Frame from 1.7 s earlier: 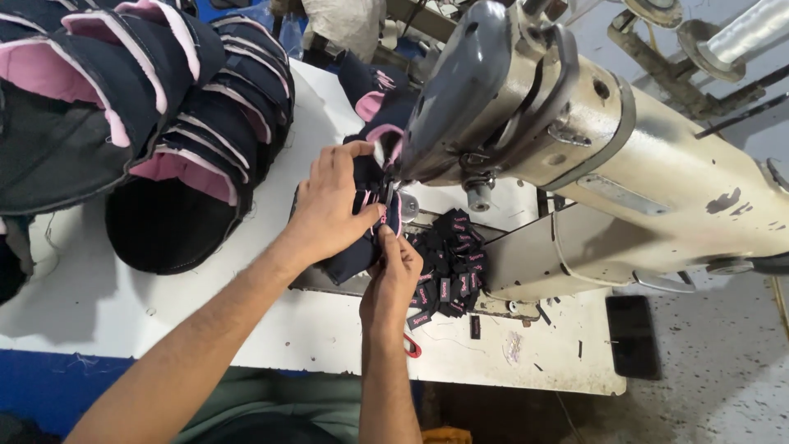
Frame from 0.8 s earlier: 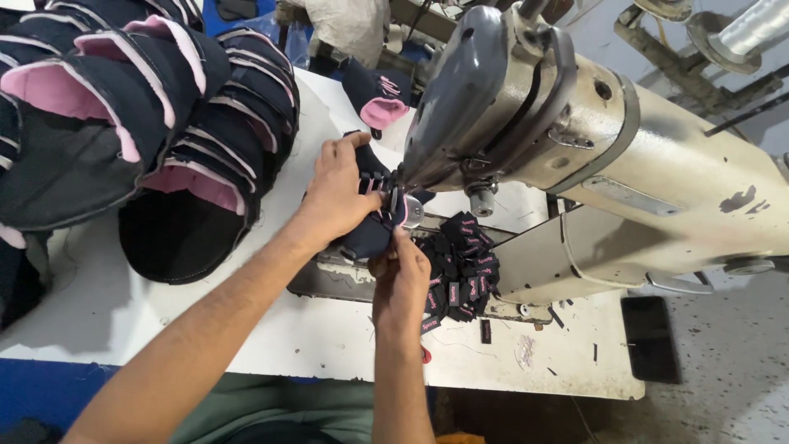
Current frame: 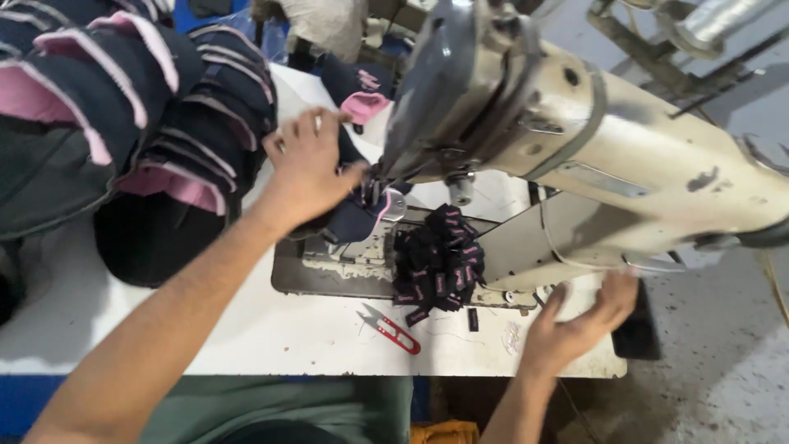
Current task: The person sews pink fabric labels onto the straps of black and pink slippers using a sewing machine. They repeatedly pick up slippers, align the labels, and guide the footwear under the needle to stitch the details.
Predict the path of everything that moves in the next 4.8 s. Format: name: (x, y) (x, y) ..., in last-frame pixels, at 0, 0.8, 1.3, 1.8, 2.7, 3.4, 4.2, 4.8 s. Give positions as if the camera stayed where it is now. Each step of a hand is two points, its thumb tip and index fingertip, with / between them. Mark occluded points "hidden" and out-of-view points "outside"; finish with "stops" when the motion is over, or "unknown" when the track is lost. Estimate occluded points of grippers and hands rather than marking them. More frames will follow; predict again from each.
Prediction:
navy and pink slipper upper: (357, 197) (326, 216) (336, 207) (310, 193) (305, 209) (397, 235) (393, 242) (386, 243)
red thread snips: (391, 329) (380, 284) (378, 274) (364, 303) stops
sewing machine handwheel: hidden outside outside outside (788, 215) stops
left hand: (362, 173)/(346, 114) (436, 119)/(450, 103) (359, 156)/(347, 137) (347, 262)/(342, 236) (345, 180)/(361, 177) (368, 212)/(354, 213) (363, 223)/(350, 220) (360, 226)/(346, 226)
right hand: (544, 283)/(588, 269) (406, 221)/(396, 231) (369, 292)/(373, 276) (504, 281)/(518, 251) (786, 255)/(756, 245) (384, 224)/(445, 186) (387, 212)/(407, 173) (381, 214)/(398, 169)

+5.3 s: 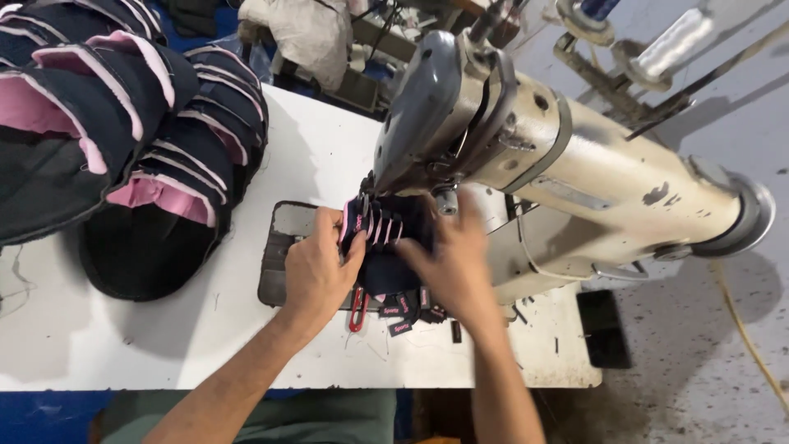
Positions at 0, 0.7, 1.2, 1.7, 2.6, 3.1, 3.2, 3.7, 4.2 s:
navy and pink slipper upper: (388, 241) (396, 242) (397, 240) (379, 243) (375, 228) (375, 226) (373, 225) (371, 228) (374, 236)
left hand: (363, 233)/(342, 222) (359, 230)/(337, 225) (357, 231)/(336, 227) (354, 231)/(338, 224) (356, 237)/(338, 215) (360, 231)/(340, 210) (360, 231)/(340, 209) (359, 234)/(337, 211) (345, 206)/(343, 216)
right hand: (413, 239)/(436, 198) (647, 269)/(643, 259) (596, 287)/(610, 264) (368, 226)/(397, 179) (377, 208)/(389, 181) (378, 205)/(378, 197) (375, 204)/(374, 197) (378, 212)/(381, 205) (374, 255)/(376, 225)

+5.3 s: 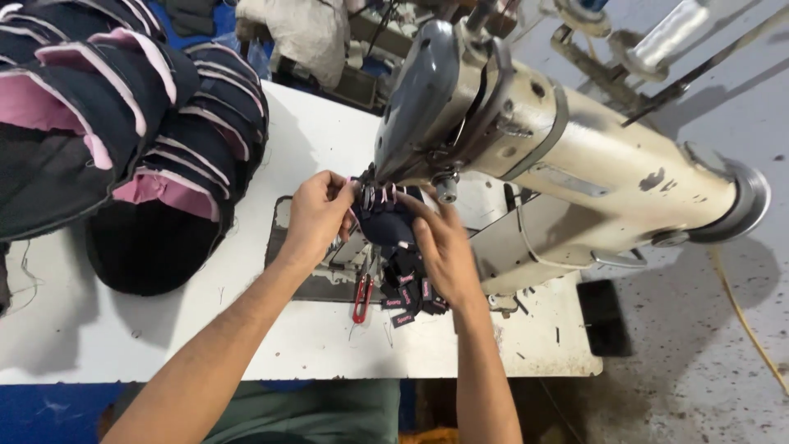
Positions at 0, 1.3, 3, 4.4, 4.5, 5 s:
navy and pink slipper upper: (386, 212) (395, 202) (327, 185) stops
navy and pink slipper upper: hidden hidden (67, 203) (297, 309) stops
red thread snips: (362, 296) (362, 296) (362, 296) (376, 276) (378, 272) (391, 311)
left hand: (355, 181)/(354, 194) (387, 141)/(396, 132) (126, 215)/(105, 212) (241, 274)/(263, 270) stops
right hand: (429, 215)/(412, 199) (623, 240)/(631, 237) (465, 328)/(459, 325) (358, 289)/(374, 273) (363, 283)/(380, 268) (387, 310)/(390, 296)

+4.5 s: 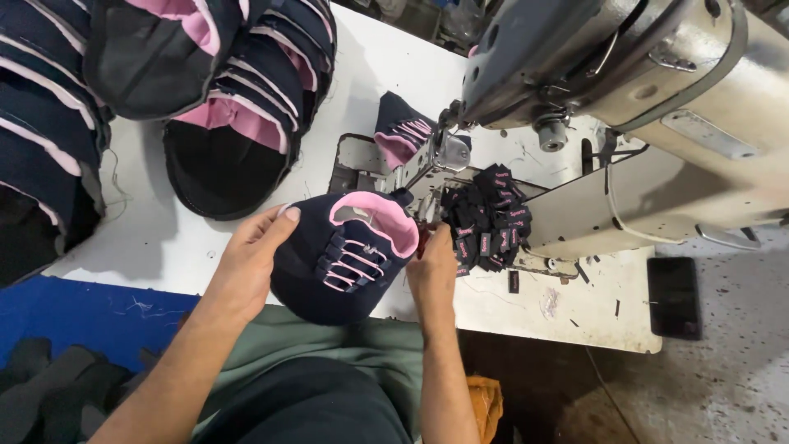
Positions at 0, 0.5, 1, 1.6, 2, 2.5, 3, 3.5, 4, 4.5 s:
navy and pink slipper upper: (343, 257) (341, 255) (344, 266) (342, 270) (343, 273) (344, 275) (341, 275) (340, 273) (342, 258) (336, 259)
red thread snips: (425, 232) (440, 273) (398, 274) (387, 275) (405, 285) (401, 283) (398, 283) (466, 256) (396, 276) (428, 245)
left hand: (293, 214)/(316, 213) (296, 210)/(319, 214) (309, 217)/(331, 221) (310, 224)/(328, 227) (308, 222)/(324, 226) (307, 221)/(325, 226) (310, 224)/(325, 230) (306, 225)/(324, 229) (326, 247)/(329, 238) (336, 259)/(321, 235)
right hand: (410, 241)/(430, 228) (438, 270)/(443, 257) (396, 280)/(414, 265) (386, 284)/(401, 272) (404, 290)/(416, 278) (402, 287)/(411, 279) (390, 282)/(402, 276) (461, 271)/(444, 277) (401, 289)/(406, 283) (413, 273)/(426, 248)

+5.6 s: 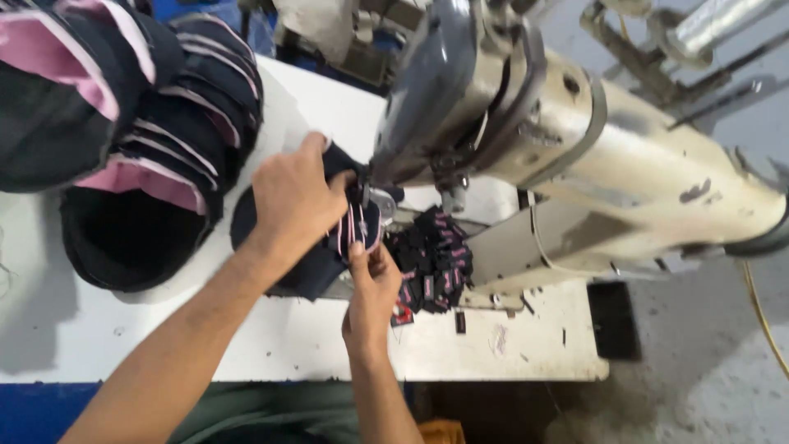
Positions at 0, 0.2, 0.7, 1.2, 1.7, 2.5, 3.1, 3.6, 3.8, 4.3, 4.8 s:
navy and pink slipper upper: (320, 228) (318, 229) (279, 214) (279, 214) (279, 214) (279, 214) (279, 214) (279, 214) (279, 214) (293, 235) (286, 231)
small black and pink label: hidden hidden hidden (342, 321) (302, 329) (312, 324) (276, 320) (273, 317) (287, 341) (312, 285) (336, 232)
left hand: (348, 177)/(325, 150) (335, 174)/(316, 150) (156, 315)/(135, 309) (324, 349)/(326, 318) (286, 339)/(297, 321) (274, 325)/(287, 328) (279, 328)/(281, 332) (275, 329)/(276, 325) (278, 337)/(276, 327) (320, 261)/(322, 250) (332, 236)/(323, 222)
right hand: (356, 245)/(349, 240) (356, 265)/(359, 249) (421, 218)/(425, 214) (359, 320)/(355, 321) (309, 333)/(309, 336) (326, 325)/(327, 328) (342, 315)/(344, 319) (306, 330)/(304, 334) (347, 285)/(348, 264) (348, 248)/(340, 242) (332, 250)/(338, 234)

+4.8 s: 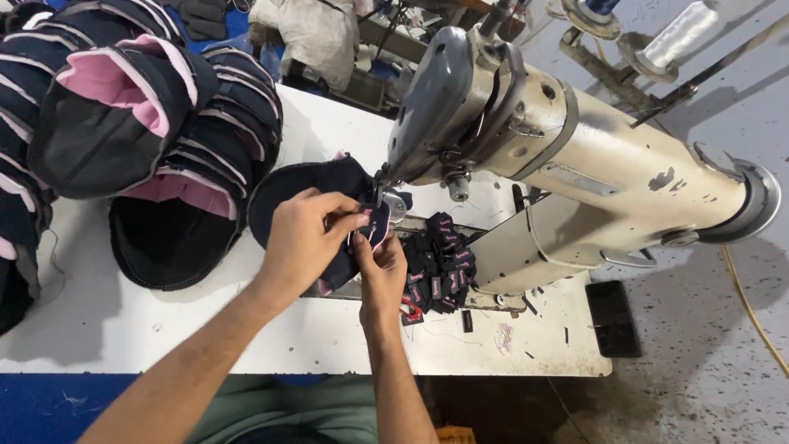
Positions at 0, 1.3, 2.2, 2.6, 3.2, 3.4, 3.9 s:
navy and pink slipper upper: (320, 220) (313, 217) (325, 216) (332, 216) (343, 208) stops
left hand: (362, 220)/(354, 209) (362, 227)/(355, 222) (364, 211)/(343, 162) (364, 215)/(344, 162) (364, 211)/(350, 156) stops
right hand: (358, 237)/(363, 224) (371, 233)/(359, 232) (373, 232)/(360, 233) (375, 230)/(363, 229) (375, 225)/(363, 243) (375, 223)/(366, 246) (545, 242)/(567, 226)

